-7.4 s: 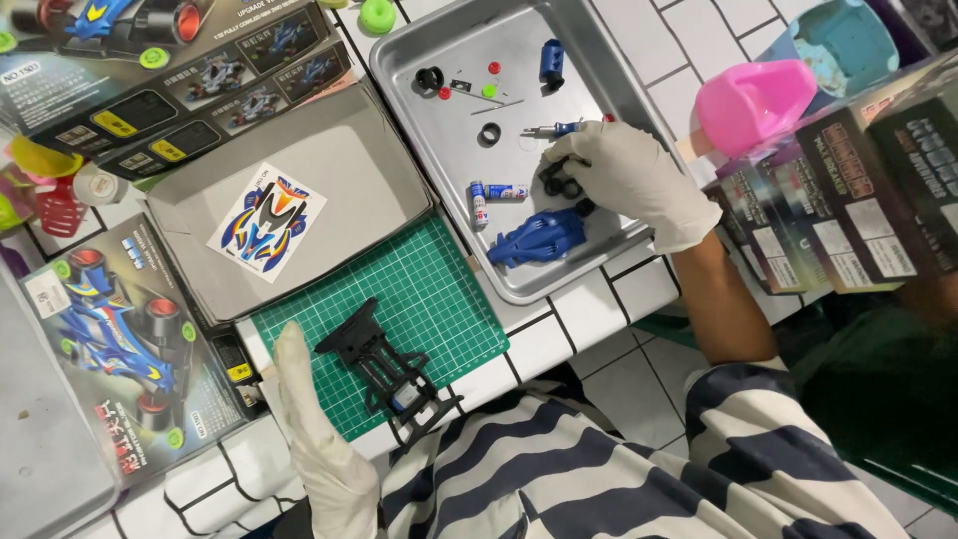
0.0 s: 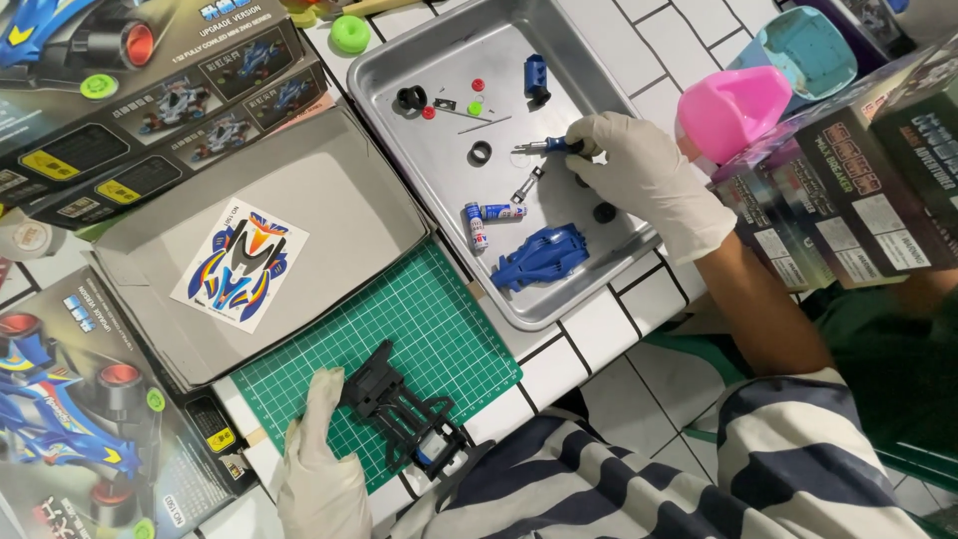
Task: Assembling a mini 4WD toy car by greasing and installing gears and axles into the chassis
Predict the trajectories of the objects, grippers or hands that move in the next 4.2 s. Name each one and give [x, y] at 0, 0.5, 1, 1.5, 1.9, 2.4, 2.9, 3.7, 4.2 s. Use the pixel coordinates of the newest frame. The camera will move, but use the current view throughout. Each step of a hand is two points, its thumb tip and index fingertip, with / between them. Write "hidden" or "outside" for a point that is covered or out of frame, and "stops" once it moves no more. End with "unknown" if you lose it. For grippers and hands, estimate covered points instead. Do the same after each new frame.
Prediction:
thin metal axle: [593, 157] [592, 174] [607, 181] [596, 184] [588, 182] [585, 187] hidden hidden [602, 195]
right hand: [574, 168]/[569, 141] [571, 182]/[557, 163] [587, 187]/[565, 167] [570, 194]/[553, 169] [569, 188]/[547, 167] [569, 194]/[549, 176] [578, 194]/[555, 182] [580, 195]/[565, 182] [575, 199]/[555, 183]

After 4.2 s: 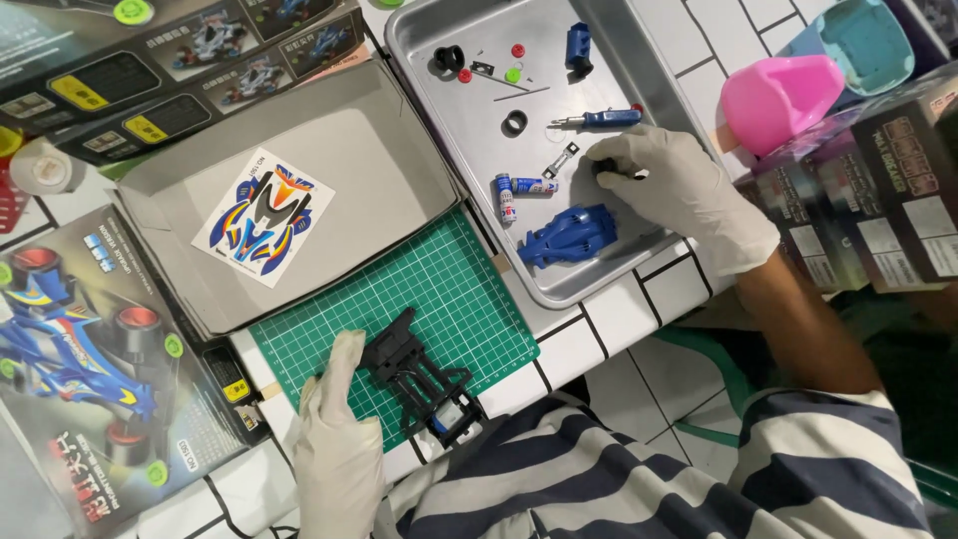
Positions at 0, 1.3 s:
black toy car chassis: [421, 380] [405, 353]
small black wheel: [605, 168] [658, 171]
left hand: [349, 435]/[351, 333] [422, 432]/[374, 367]
right hand: [606, 178]/[587, 160] [639, 180]/[632, 170]

